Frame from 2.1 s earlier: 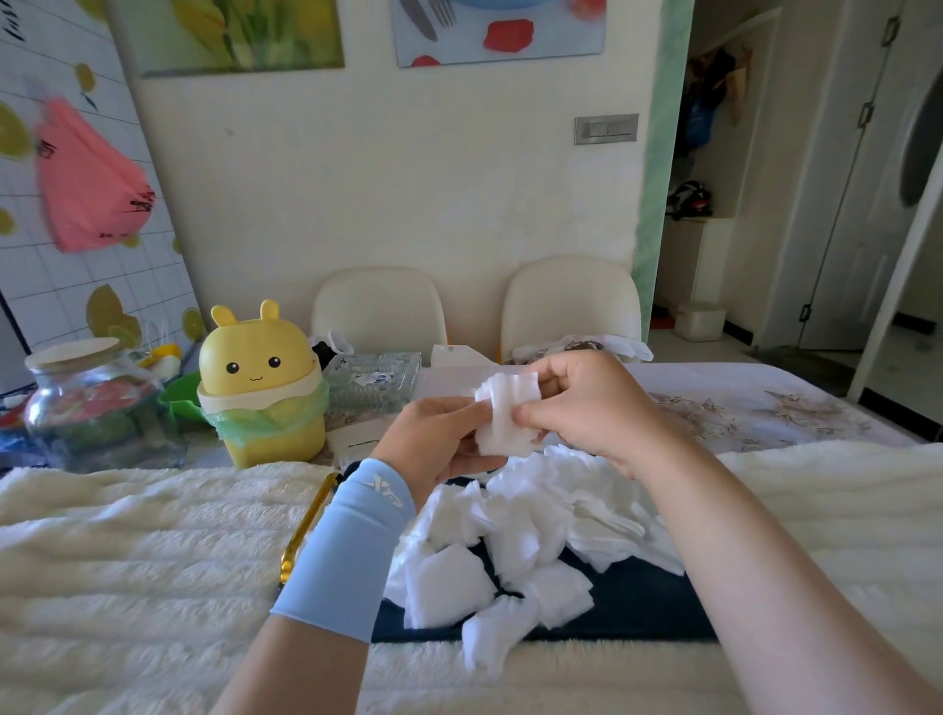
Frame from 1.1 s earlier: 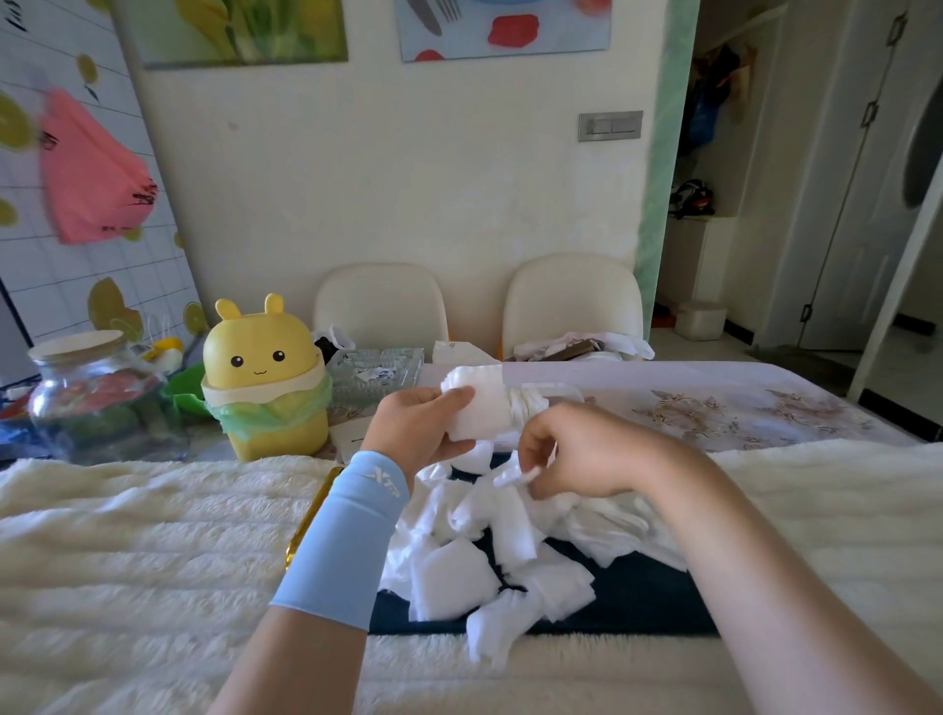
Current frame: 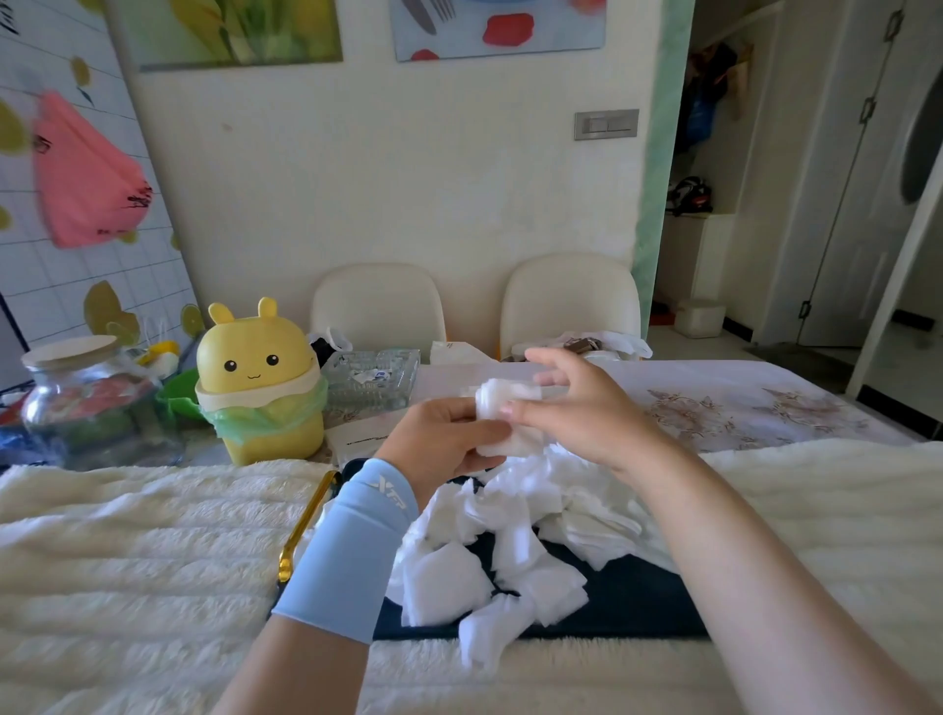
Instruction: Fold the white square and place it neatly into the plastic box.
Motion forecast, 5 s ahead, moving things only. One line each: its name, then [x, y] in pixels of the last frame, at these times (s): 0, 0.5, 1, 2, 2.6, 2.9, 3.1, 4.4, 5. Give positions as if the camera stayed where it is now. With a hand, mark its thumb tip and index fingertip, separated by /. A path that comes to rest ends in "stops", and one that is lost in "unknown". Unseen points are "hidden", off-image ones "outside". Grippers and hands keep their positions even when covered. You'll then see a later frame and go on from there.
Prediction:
stack of white cotton squares: [508, 414] [537, 374] [575, 370] [540, 397] [551, 402] [551, 402] [551, 402] hidden hidden
stack of white cotton squares: hidden hidden hidden hidden hidden hidden [563, 441] [541, 411] [533, 421]
left hand: [509, 431]/[513, 424] [525, 378]/[510, 340] [548, 374]/[531, 379] [532, 395]/[529, 380] [535, 391]/[536, 382] [534, 416]/[541, 418] [543, 436]/[543, 422] [516, 405]/[537, 410] [531, 429]/[537, 420]
right hand: [500, 404]/[519, 353] [530, 381]/[523, 372] [570, 374]/[585, 368] [559, 397]/[556, 411] [575, 375]/[547, 380] [557, 455]/[572, 459] [579, 421]/[590, 444] [533, 404]/[538, 390] [542, 391]/[544, 389]

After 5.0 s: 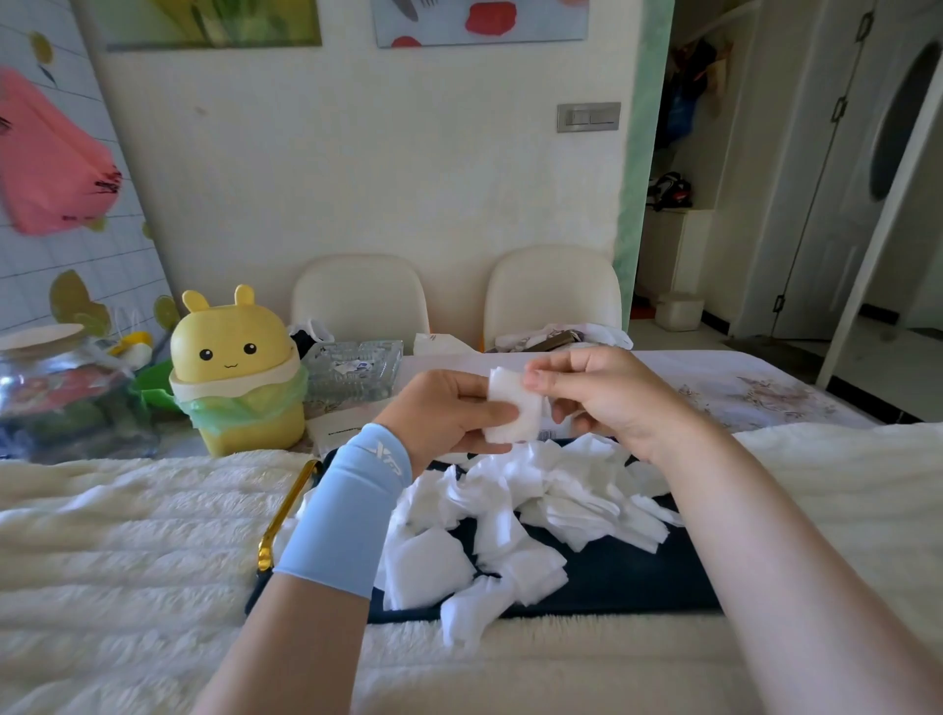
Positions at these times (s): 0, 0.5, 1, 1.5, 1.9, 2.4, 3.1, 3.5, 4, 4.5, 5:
stack of white cotton squares: [514, 405] [479, 396] [505, 417] [520, 403] [500, 397] [492, 391] [496, 389] [511, 386] [464, 380] [472, 388] [475, 390]
white cotton square: hidden [549, 440] [532, 408] [522, 402] hidden hidden hidden hidden hidden hidden hidden
white cotton square: hidden hidden hidden hidden [574, 461] [530, 370] [526, 358] [513, 384] hidden hidden hidden
white cotton square: hidden hidden hidden hidden hidden hidden hidden hidden [515, 466] [516, 461] [539, 417]
left hand: [513, 414]/[518, 405] [470, 377]/[476, 389] [521, 391]/[521, 404] [521, 404]/[529, 405] [502, 407]/[506, 401] [485, 378]/[484, 403] [484, 380]/[491, 385] [503, 359]/[520, 378] [464, 393]/[464, 381] [469, 392]/[471, 386] [465, 385]/[471, 393]
right hand: [523, 376]/[525, 374] [544, 422]/[552, 417] [528, 394]/[519, 377] [516, 364]/[522, 355] [585, 479]/[549, 457] [544, 366]/[528, 358] [530, 359]/[531, 361] [511, 381]/[530, 384] [510, 482]/[535, 464] [517, 463]/[515, 446] [537, 412]/[536, 396]

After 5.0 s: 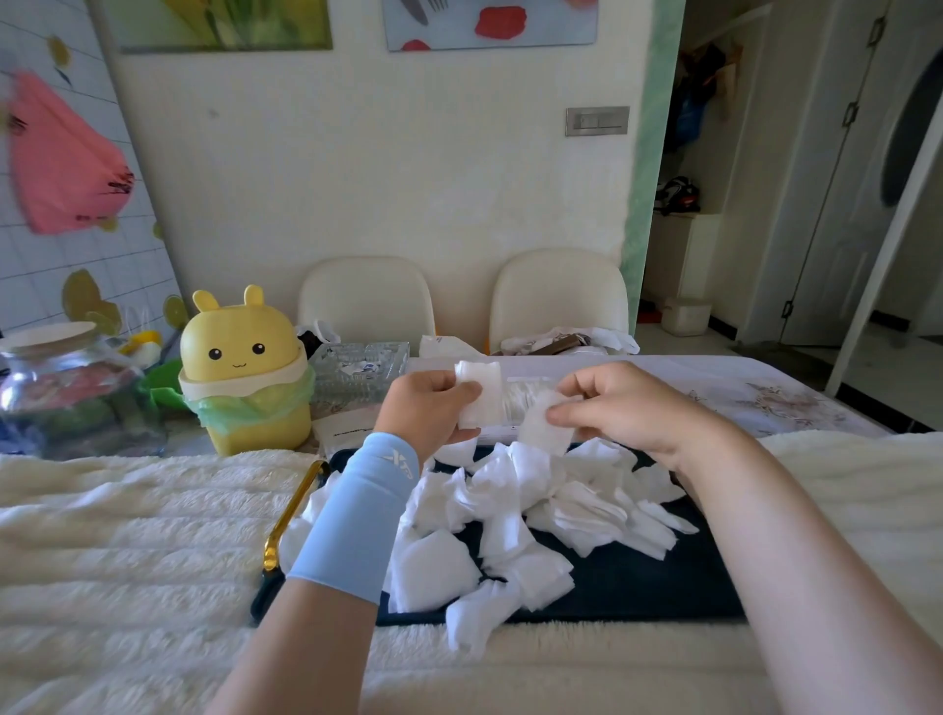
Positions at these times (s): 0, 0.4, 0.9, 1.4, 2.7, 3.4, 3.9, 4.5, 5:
stack of white cotton squares: [482, 394] [521, 400] [523, 396] [487, 392] [537, 405] [520, 404] [498, 400] [531, 407] [523, 402]
white cotton square: [547, 422] [525, 400] [524, 395] hidden hidden hidden hidden hidden hidden
white cotton square: hidden hidden [530, 467] [530, 457] [543, 405] hidden hidden hidden hidden
white cotton square: hidden hidden hidden hidden [605, 460] [600, 467] [560, 411] [536, 406] hidden
left hand: [472, 388]/[478, 396] [501, 394]/[518, 398] [527, 412]/[533, 396] [483, 384]/[482, 389] [529, 402]/[538, 402] [507, 403]/[513, 403] [487, 397]/[491, 407] [504, 393]/[516, 403] [521, 419]/[525, 404]
right hand: [545, 416]/[543, 400] [525, 402]/[526, 357] [520, 377]/[528, 353] [518, 456]/[532, 446] [548, 379]/[546, 374] [612, 467]/[565, 454] [531, 400]/[536, 391] [525, 393]/[525, 368] [571, 378]/[578, 391]

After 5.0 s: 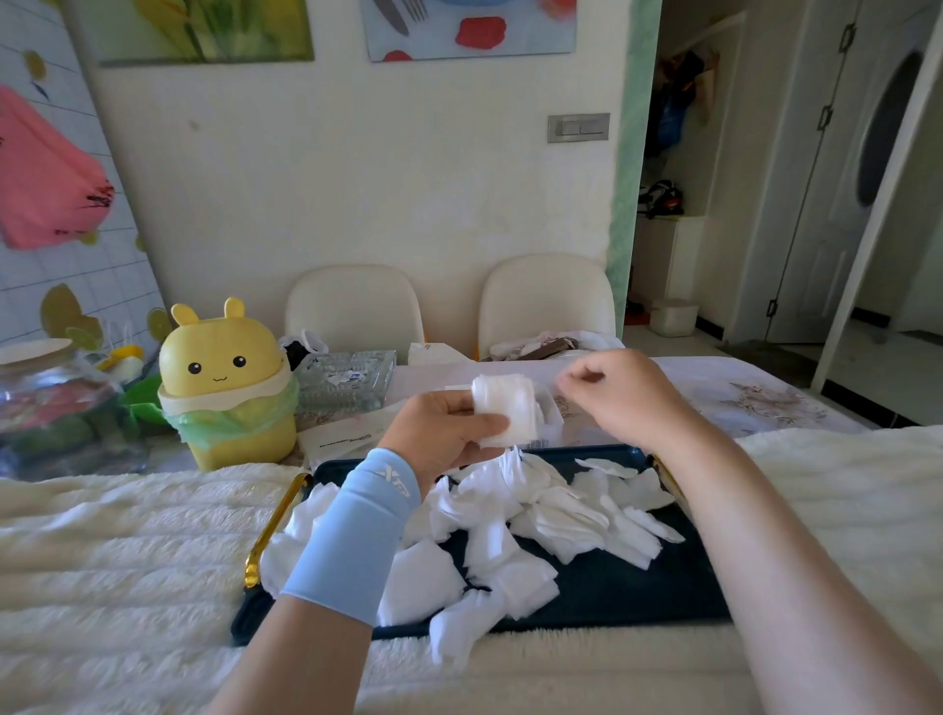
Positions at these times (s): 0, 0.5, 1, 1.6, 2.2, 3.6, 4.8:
stack of white cotton squares: [505, 408] [501, 411] [489, 417] [518, 427] [522, 412] [547, 339] [506, 377]
white cotton square: [604, 469] [589, 437] [501, 398] [525, 427] [524, 411] hidden hidden
left hand: [504, 426]/[507, 411] [493, 409]/[495, 412] [479, 405]/[498, 405] [506, 410]/[518, 425] [526, 420]/[525, 414] [545, 387]/[523, 397] [509, 405]/[505, 373]
right hand: [552, 383]/[560, 396] [593, 410]/[568, 424] [506, 388]/[510, 367] [510, 398]/[498, 367] [506, 378]/[509, 340] [557, 352]/[557, 353] [506, 371]/[533, 386]

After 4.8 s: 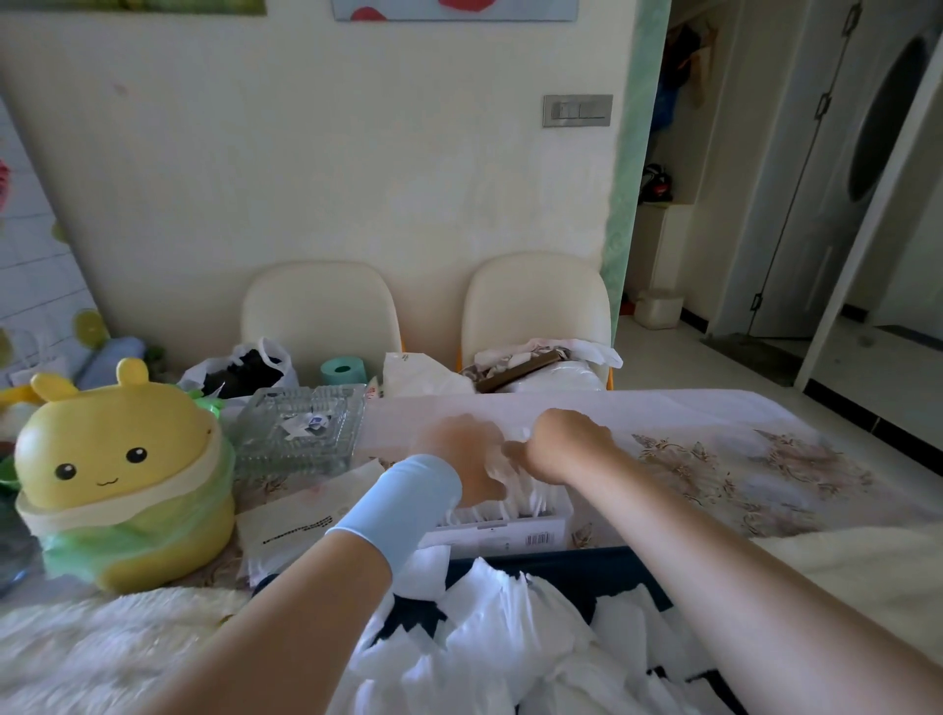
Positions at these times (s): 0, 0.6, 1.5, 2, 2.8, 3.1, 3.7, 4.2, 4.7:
stack of white cotton squares: [508, 469] [525, 488] [525, 488] hidden hidden hidden hidden hidden hidden
stack of white cotton squares: hidden hidden hidden hidden hidden [443, 648] [441, 633] [455, 664] [415, 602]
pile of loose white cotton squares: [508, 656] [508, 656] [508, 656] [470, 713] outside outside stops
left hand: [508, 484]/[501, 435] [479, 502]/[474, 434] [523, 490]/[525, 452] [581, 709]/[531, 651] outside/[430, 605] [430, 620]/[428, 599] [422, 612]/[429, 604] [426, 644]/[424, 588] [417, 599]/[431, 599]
right hand: [503, 435]/[537, 454] [503, 456]/[526, 408] [578, 480]/[538, 476] [545, 711]/[535, 582] outside/[456, 625] outside/[427, 688] [443, 630]/[448, 618] [435, 661]/[428, 623] [415, 621]/[430, 619]

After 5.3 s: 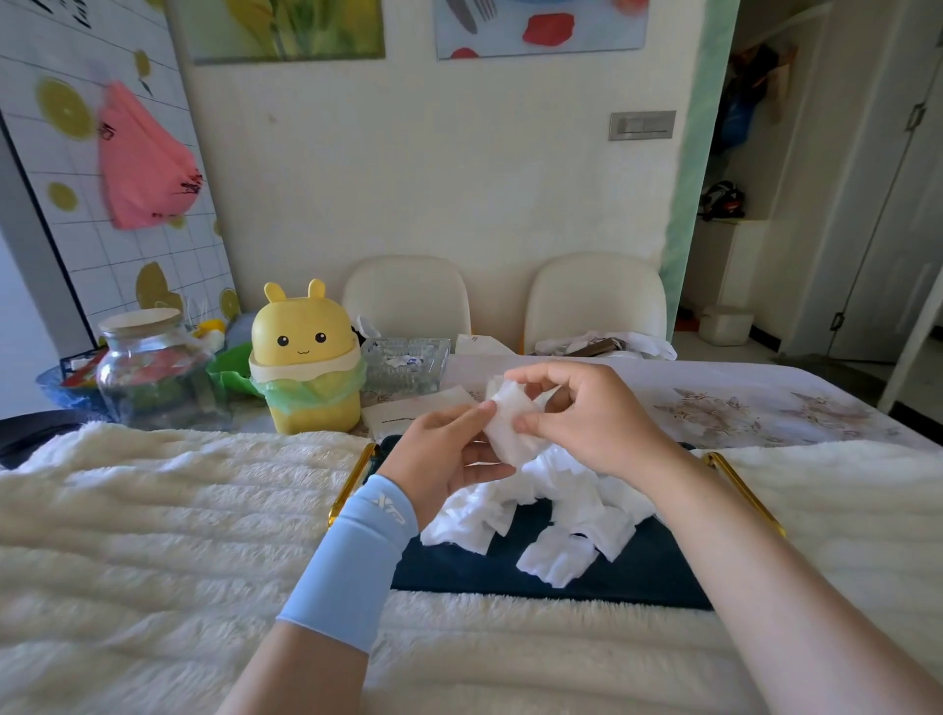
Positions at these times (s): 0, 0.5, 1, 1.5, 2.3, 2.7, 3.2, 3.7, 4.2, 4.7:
stack of white cotton squares: [513, 422] [515, 421] [488, 418] [466, 414] [484, 423] [490, 421] [519, 449] [504, 441] [499, 433] [494, 431]
white cotton square: hidden hidden [552, 475] [529, 416] [515, 420] [543, 400] [522, 448] hidden hidden hidden
white cotton square: hidden hidden hidden hidden hidden hidden hidden [577, 499] [575, 502] [552, 427]
left hand: [492, 408]/[510, 419] [518, 441]/[522, 422] [480, 433]/[488, 416] [464, 413]/[468, 409] [526, 429]/[503, 417] [477, 416]/[483, 420] [494, 422]/[519, 439] [510, 460]/[508, 437] [490, 422]/[498, 428] [487, 420]/[492, 426]
right hand: [512, 421]/[502, 373] [519, 403]/[526, 394] [549, 515]/[549, 466] [540, 408]/[527, 408] [518, 408]/[512, 397] [544, 391]/[543, 376] [510, 429]/[493, 368] [541, 414]/[539, 407] [576, 517]/[550, 492] [541, 456]/[521, 395]

